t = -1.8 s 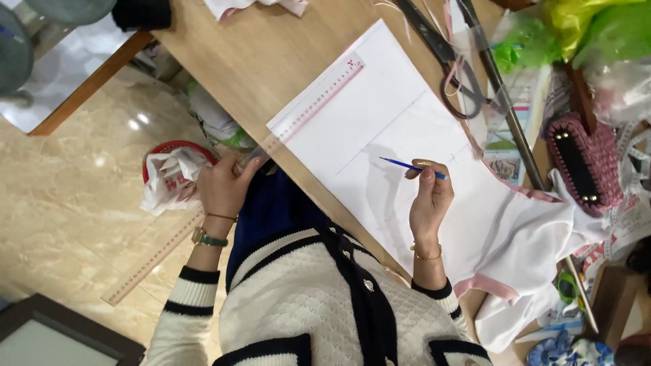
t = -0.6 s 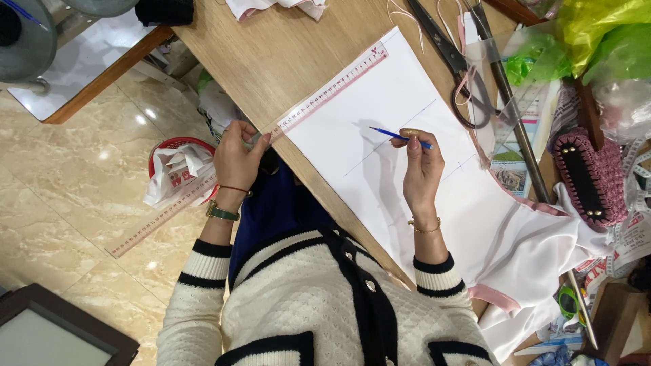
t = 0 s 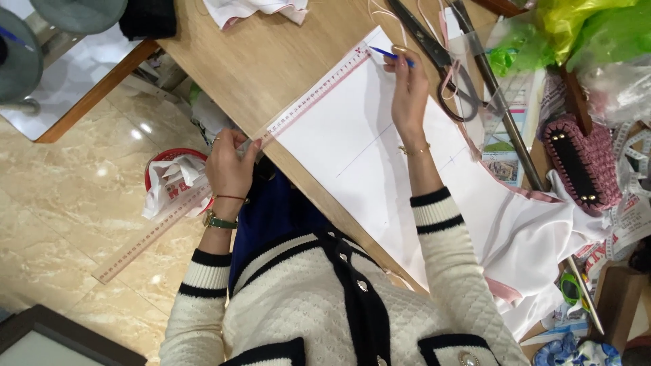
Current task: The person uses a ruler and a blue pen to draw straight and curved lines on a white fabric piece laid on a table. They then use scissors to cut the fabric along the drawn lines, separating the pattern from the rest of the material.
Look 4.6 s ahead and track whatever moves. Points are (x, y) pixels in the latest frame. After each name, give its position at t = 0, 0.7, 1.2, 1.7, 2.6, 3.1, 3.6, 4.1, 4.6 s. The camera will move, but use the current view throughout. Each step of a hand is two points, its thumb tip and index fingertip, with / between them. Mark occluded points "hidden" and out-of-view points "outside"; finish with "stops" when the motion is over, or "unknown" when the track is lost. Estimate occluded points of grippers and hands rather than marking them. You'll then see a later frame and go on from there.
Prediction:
long clear pink ruler: (233, 163) (238, 158) (280, 219) (278, 220) (283, 218) (273, 126) (315, 21) (353, 63) (353, 71)
blue pen: (391, 56) (447, 107) (450, 166) (425, 142) (423, 125) (432, 192) (423, 157) (494, 174) (474, 154)
left hand: (257, 142)/(243, 143) (257, 141)/(243, 143) (292, 211)/(302, 194) (292, 208)/(304, 192) (298, 204)/(310, 185) (329, 44)/(304, 75) (325, 27)/(328, 29) (294, 18)/(290, 8) (299, 28)/(295, 17)
right hand: (402, 59)/(395, 50) (461, 98)/(444, 92) (473, 165)/(454, 158) (444, 143)/(428, 136) (433, 129)/(424, 122) (420, 183)/(420, 174) (411, 150)/(444, 133) (515, 168)/(492, 162) (483, 146)/(471, 152)

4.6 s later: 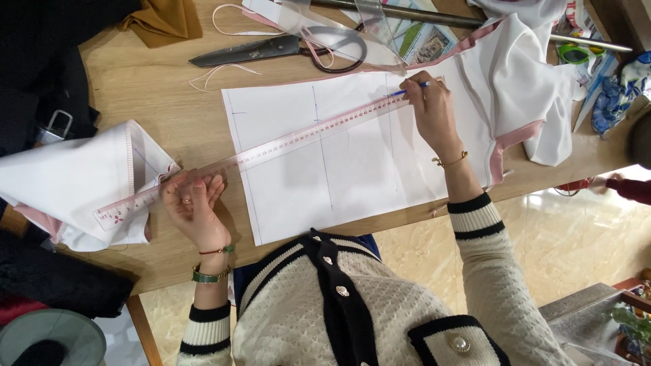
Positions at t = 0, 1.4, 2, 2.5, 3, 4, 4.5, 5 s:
long clear pink ruler: (262, 155) (257, 130) (233, 131) (227, 120) (220, 120) (270, 162) (296, 171) (301, 150)
blue pen: (409, 89) (305, 102) (346, 97) (240, 96) (317, 99) (430, 135) (451, 118) (509, 92)
left hand: (195, 179)/(182, 176) (180, 143)/(166, 134) (155, 140)/(140, 131) (150, 115)/(139, 109) (143, 116)/(132, 111) (214, 172)/(204, 166) (225, 188)/(225, 188) (227, 175)/(227, 179)
right hand: (409, 78)/(404, 87) (297, 99)/(298, 103) (332, 94)/(341, 103) (230, 92)/(231, 92) (309, 92)/(313, 101) (453, 135)/(437, 130) (472, 120)/(455, 114) (500, 86)/(508, 74)

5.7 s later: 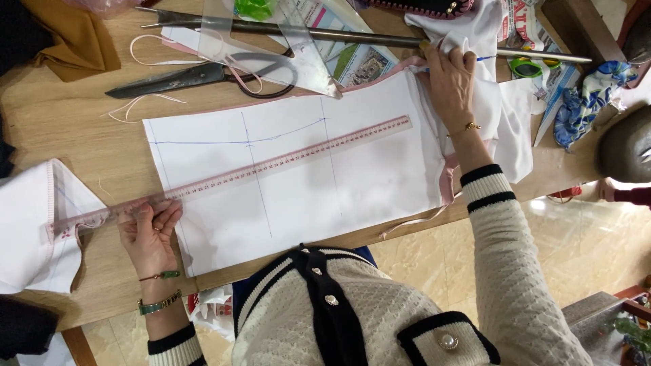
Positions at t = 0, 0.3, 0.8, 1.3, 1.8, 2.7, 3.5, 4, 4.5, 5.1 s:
long clear pink ruler: (230, 178) (234, 175) (233, 150) (232, 141) (232, 139) (241, 145) (234, 143) stops
blue pen: (460, 63) (461, 66) (459, 64) (460, 65) (460, 64) (460, 64) (354, 93) (350, 95) (346, 97) (338, 93)
left hand: (147, 203)/(151, 205) (150, 205)/(153, 205) (147, 178)/(140, 174) (148, 168)/(145, 171) (148, 164)/(146, 166) (176, 171)/(165, 169) (170, 165)/(157, 160) stops
right hand: (421, 66)/(426, 50) (421, 63)/(428, 41) (422, 65)/(433, 44) (421, 67)/(432, 41) (422, 69)/(432, 45) (421, 59)/(431, 37) (361, 83)/(351, 90) (354, 86)/(346, 92) (353, 88)/(347, 94) (323, 93)/(324, 72)

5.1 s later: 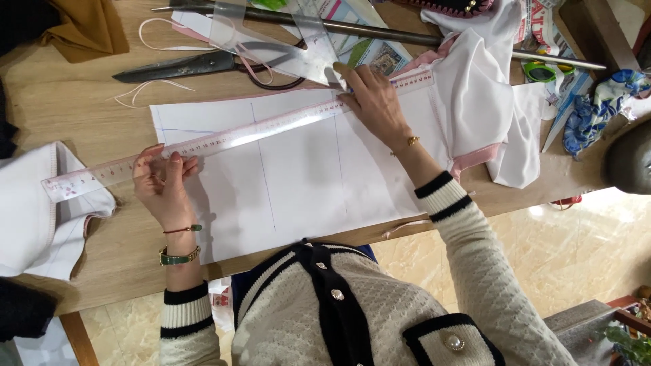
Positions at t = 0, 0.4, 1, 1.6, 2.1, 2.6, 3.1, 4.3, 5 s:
long clear pink ruler: (240, 134) (243, 136) (242, 139) (242, 139) (240, 138) (243, 159) (260, 183) stops
blue pen: (351, 90) (357, 96) (367, 104) (359, 94) (448, 67) (436, 84) (360, 110) (348, 127) (347, 127)
clear plastic set square: (282, 41) (288, 29) (289, 39) stops
left hand: (175, 152)/(164, 150) (176, 157)/(166, 154) (178, 159)/(163, 154) (177, 160)/(163, 154) (176, 158)/(165, 154) (171, 184)/(161, 183) (173, 199)/(161, 198) (176, 201)/(154, 193) (176, 200)/(153, 194)
right hand: (336, 90)/(338, 68) (359, 54)/(365, 21) (384, 103)/(371, 105) (370, 80)/(360, 91) (463, 55)/(451, 63) (469, 76)/(442, 79) (376, 101)/(365, 105) (363, 124)/(348, 126) (361, 124)/(347, 125)

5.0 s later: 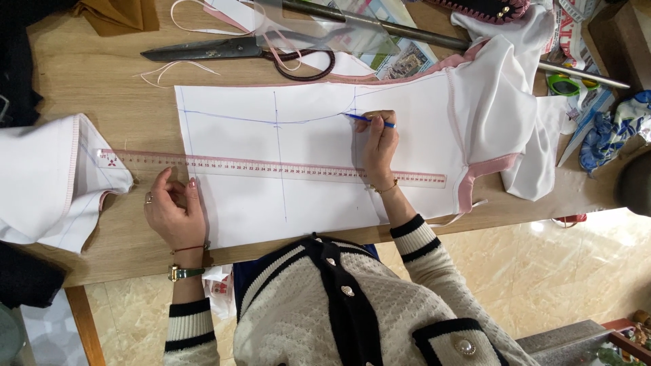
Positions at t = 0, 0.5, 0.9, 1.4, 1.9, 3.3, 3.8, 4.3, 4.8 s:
long clear pink ruler: (272, 171) (272, 171) (272, 171) (272, 171) (272, 171) (272, 171) (277, 166) (223, 168) (247, 155)
blue pen: (368, 120) (385, 102) (382, 104) (379, 113) (372, 119) (369, 179) (375, 174) (333, 213) (362, 211)
left hand: (190, 179)/(169, 171) (192, 181)/(169, 171) (191, 181)/(169, 171) (189, 179)/(169, 170) (189, 180)/(169, 171) (229, 186)/(219, 174) (295, 196)/(298, 188) (245, 173)/(272, 158) (278, 172)/(293, 176)
right hand: (382, 117)/(368, 118) (398, 99)/(385, 102) (395, 101)/(382, 104) (392, 110)/(377, 113) (388, 118)/(372, 119) (365, 173)/(355, 159) (351, 181)/(366, 153) (325, 202)/(316, 190) (340, 206)/(346, 187)

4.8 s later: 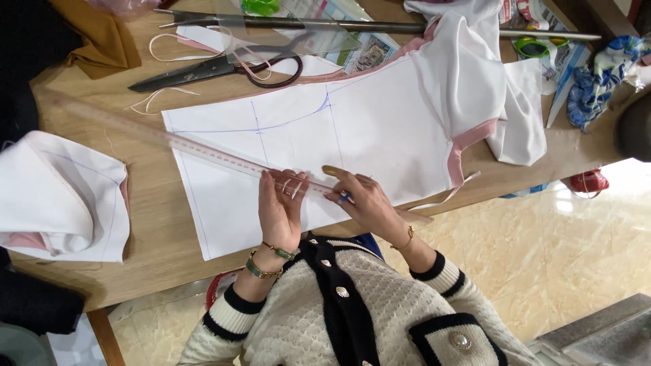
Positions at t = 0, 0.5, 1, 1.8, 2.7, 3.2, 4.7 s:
long clear pink ruler: (236, 165) (148, 100) (234, 143) (234, 137) (224, 139) (225, 138) (416, 46)
blue pen: (346, 196) (371, 172) (353, 175) (346, 174) (341, 176) (341, 177) (369, 122)
left hand: (262, 173)/(278, 175) (134, 120)/(144, 134) (278, 112)/(251, 128) (275, 108)/(253, 112) (274, 106)/(251, 109) (274, 106)/(251, 109) (336, 145)/(327, 139)
right hand: (325, 195)/(326, 176) (355, 169)/(358, 159) (336, 172)/(341, 153) (330, 171)/(333, 159) (323, 174)/(327, 164) (324, 174)/(327, 163) (359, 113)/(348, 97)

